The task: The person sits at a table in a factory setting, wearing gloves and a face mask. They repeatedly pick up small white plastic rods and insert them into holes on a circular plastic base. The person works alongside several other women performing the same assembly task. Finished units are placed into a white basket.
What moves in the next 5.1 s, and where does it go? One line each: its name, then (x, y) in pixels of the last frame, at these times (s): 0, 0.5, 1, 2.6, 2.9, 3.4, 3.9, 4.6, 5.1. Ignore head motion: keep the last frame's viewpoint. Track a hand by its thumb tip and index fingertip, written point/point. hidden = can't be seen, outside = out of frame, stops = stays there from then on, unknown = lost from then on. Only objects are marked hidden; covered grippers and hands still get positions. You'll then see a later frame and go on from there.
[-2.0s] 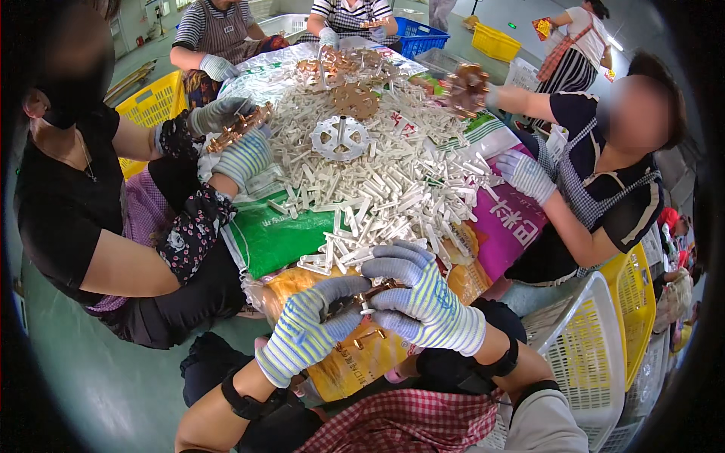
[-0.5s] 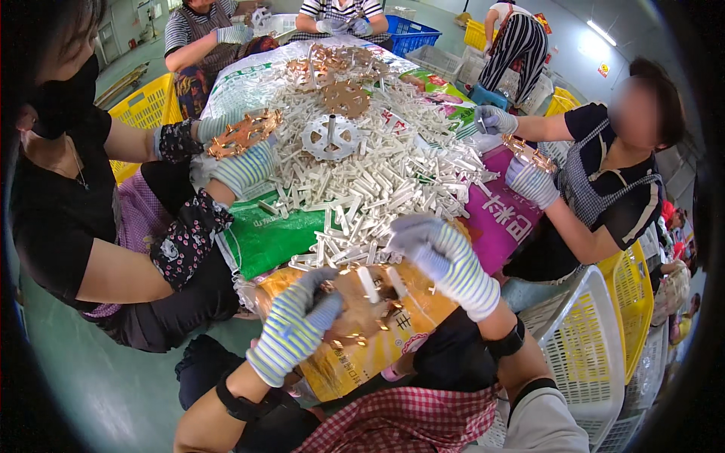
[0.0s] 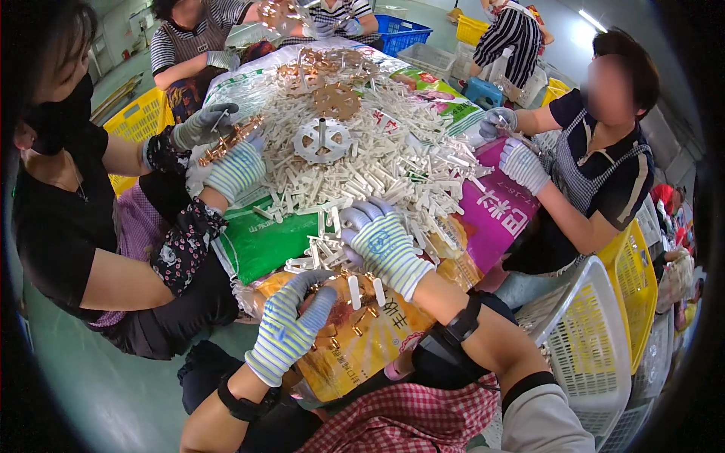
copper-colored circular base: (347, 307) (348, 306) (340, 305) (340, 292) (341, 295) (345, 287) (349, 281) (336, 288) (343, 299)
small white plastic rod: (355, 292) (355, 291) hidden (363, 270) (364, 271) hidden hidden hidden hidden
small white plastic rod: hidden hidden (351, 292) (340, 275) (342, 277) (358, 275) hidden hidden hidden
small white plastic rod: hidden hidden hidden hidden hidden (377, 259) (344, 286) hidden hidden
left hand: (330, 292)/(330, 279) (329, 292)/(329, 276) (332, 298)/(336, 269) (332, 289)/(322, 261) (327, 294)/(322, 260) (332, 285)/(333, 263) (339, 299)/(343, 268) (347, 291)/(341, 281) (346, 291)/(334, 271)
right hand: (352, 253)/(347, 236) (376, 228)/(367, 218) (361, 298)/(357, 283) (422, 236)/(429, 218) (417, 233)/(424, 216) (376, 268)/(381, 253) (351, 305)/(353, 292) (345, 311)/(345, 289) (356, 293)/(346, 260)

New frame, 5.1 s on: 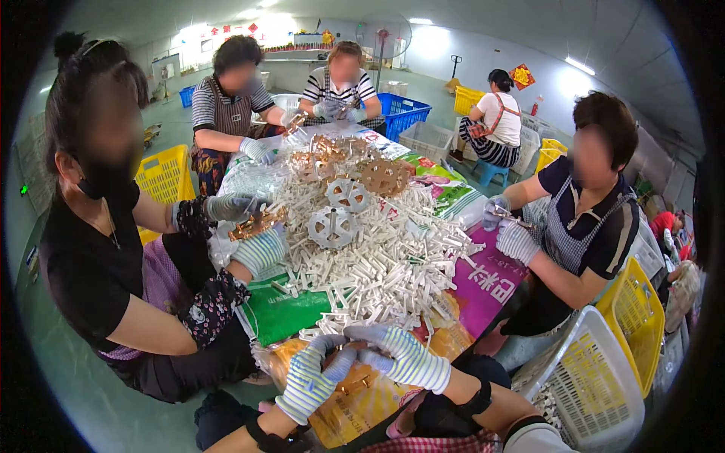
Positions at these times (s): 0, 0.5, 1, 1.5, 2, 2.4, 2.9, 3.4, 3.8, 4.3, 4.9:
copper-colored circular base: (349, 360) (358, 317) (353, 330) (333, 347) (332, 343) (348, 347) (350, 347) (348, 349) (346, 349) (342, 357) (345, 362)
small white plastic rod: hidden (388, 315) (386, 341) (337, 375) (336, 374) hidden hidden hidden hidden hidden hidden
small white plastic rod: hidden (384, 338) (370, 361) (322, 381) (320, 376) hidden hidden hidden hidden hidden hidden
small white plastic rod: hidden (362, 356) (339, 370) (307, 378) hidden hidden hidden hidden hidden hidden hidden
small white plastic rod: hidden hidden hidden hidden hidden (361, 340) (349, 347) (350, 351) hidden hidden hidden
left hand: (352, 354)/(342, 339) (342, 350)/(340, 333) (325, 340)/(325, 326) (323, 342)/(315, 323) (320, 349)/(316, 322) (341, 357)/(341, 325) (347, 357)/(349, 333) (351, 361)/(350, 337) (350, 353)/(345, 341) (311, 338)/(316, 328) (335, 354)/(338, 331)
right hand: (360, 355)/(352, 330) (399, 307)/(389, 294) (382, 328)/(387, 292) (391, 323)/(386, 310) (392, 317)/(392, 309) (370, 344)/(368, 334) (355, 359)/(357, 348) (356, 365)/(354, 350) (354, 366)/(354, 355) (377, 335)/(369, 330) (362, 354)/(363, 342)

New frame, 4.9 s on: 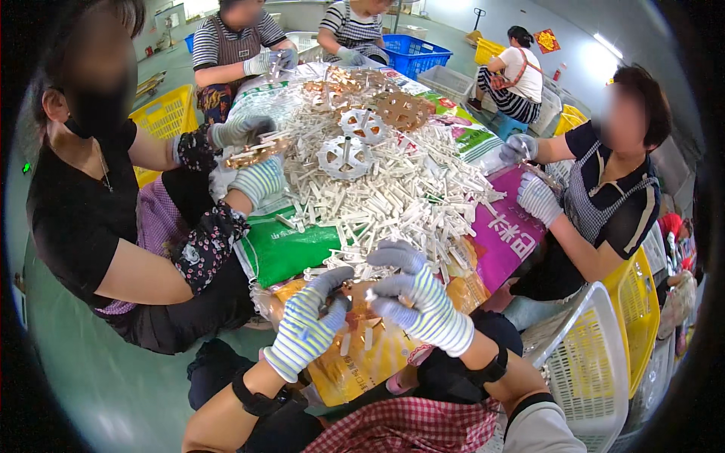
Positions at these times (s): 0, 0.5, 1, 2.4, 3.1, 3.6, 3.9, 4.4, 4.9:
copper-colored circular base: (353, 311) (352, 298) (344, 309) (342, 312) (357, 320) (358, 322) (358, 322) (357, 327) (354, 316)
left hand: (342, 301)/(346, 274) (356, 302)/(353, 286) (345, 292)/(335, 280) (347, 298)/(339, 290) (338, 298)/(341, 282) (343, 301)/(347, 288) (349, 298)/(352, 283) (355, 305)/(355, 286) (355, 311)/(356, 281)
right hand: (374, 302)/(375, 289) (359, 313)/(359, 301) (405, 267)/(399, 253) (363, 305)/(361, 296) (390, 255)/(386, 244) (371, 299)/(376, 288) (375, 297)/(373, 286) (369, 301)/(372, 288) (370, 310)/(368, 295)

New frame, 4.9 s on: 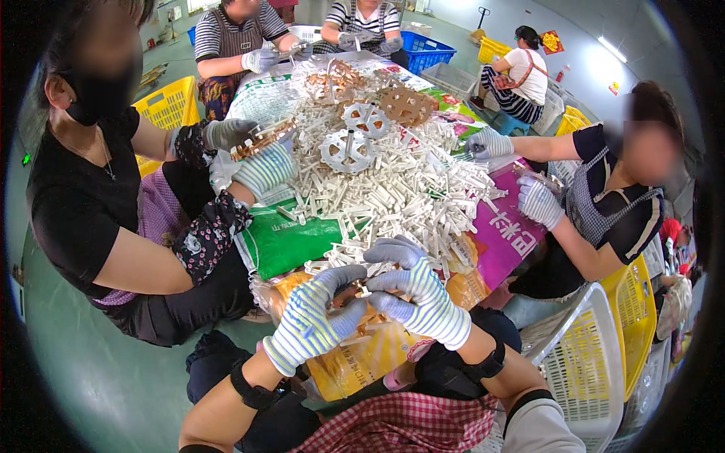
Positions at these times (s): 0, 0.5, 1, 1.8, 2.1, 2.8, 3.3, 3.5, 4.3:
copper-colored circular base: (356, 310) (357, 309) (371, 306) (363, 319) (363, 321) (373, 296) (367, 307) (365, 313) (369, 322)
small white plastic rod: (362, 289) (358, 292) (360, 287) (363, 281) (363, 282) (365, 251) (365, 264) hidden hidden
left hand: (357, 305)/(359, 274) (372, 305)/(362, 278) (361, 287)/(359, 276) (342, 274)/(348, 274) (341, 274)/(347, 276) (342, 290)/(341, 268) (360, 302)/(360, 288) (363, 310)/(364, 295) (366, 315)/(370, 301)
right hand: (373, 305)/(371, 289) (372, 309)/(369, 294) (378, 300)/(378, 263) (389, 306)/(384, 286) (392, 309)/(381, 290) (410, 264)/(395, 247) (384, 309)/(380, 289) (387, 313)/(380, 297) (386, 322)/(381, 303)

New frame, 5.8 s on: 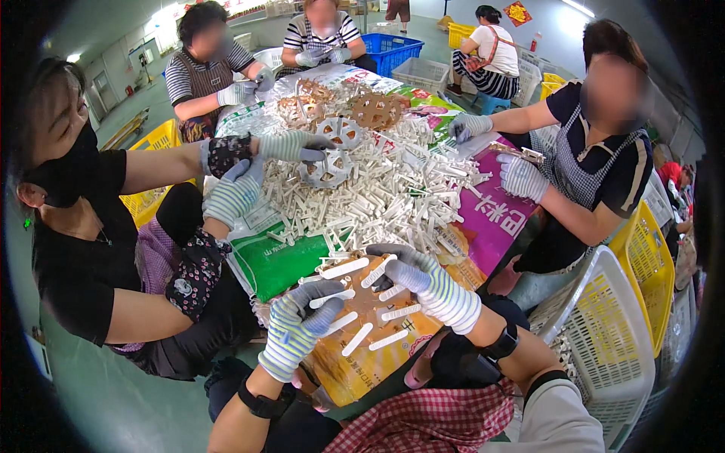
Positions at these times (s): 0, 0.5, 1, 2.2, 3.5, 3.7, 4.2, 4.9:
copper-colored circular base: (364, 304) (359, 307) (360, 305) (375, 271) (562, 337) (556, 355) (556, 355) hidden
small white plastic rod: (344, 268) (348, 271) (349, 269) (342, 213) hidden hidden hidden hidden
left hand: (339, 303)/(342, 288) (340, 307)/(343, 292) (339, 307)/(338, 284) (312, 300)/(321, 280) (314, 309)/(323, 289) (324, 310)/(330, 300) (376, 338)/(385, 321) (365, 321)/(376, 306)
right hand: (387, 269)/(371, 254) (380, 280)/(369, 254) (384, 276)/(372, 252) (409, 261)/(394, 239) (540, 348)/(541, 346) (544, 349)/(545, 350) (551, 319)/(539, 313) (343, 157)/(340, 141)

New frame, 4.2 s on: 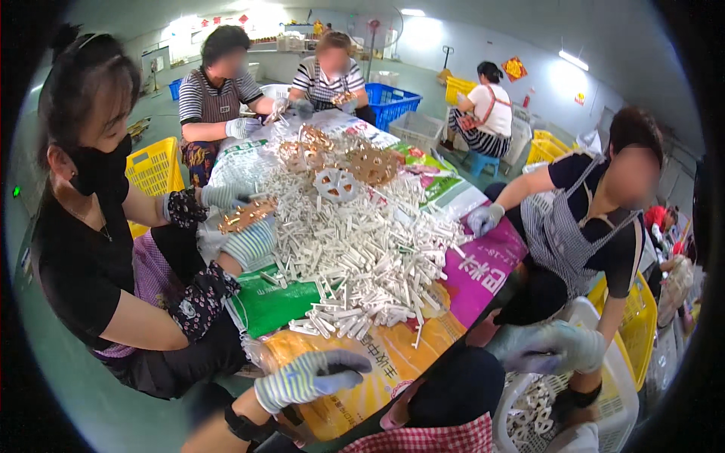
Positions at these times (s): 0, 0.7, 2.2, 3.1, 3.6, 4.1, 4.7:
copper-colored circular base: (336, 185) (333, 183) (328, 345) (337, 348) (334, 346) stops
left hand: (359, 378)/(367, 364) (350, 363)/(361, 350) (306, 339)/(311, 320) (328, 342)/(330, 329) (330, 342)/(337, 326) (347, 345)/(340, 330) (314, 334)/(312, 322)
right hand: (524, 367)/(514, 362) (340, 206)/(339, 190) (367, 336)/(356, 321) (355, 337)/(344, 322) (348, 348)/(350, 336) (351, 352)/(351, 333) (383, 311)/(376, 293)

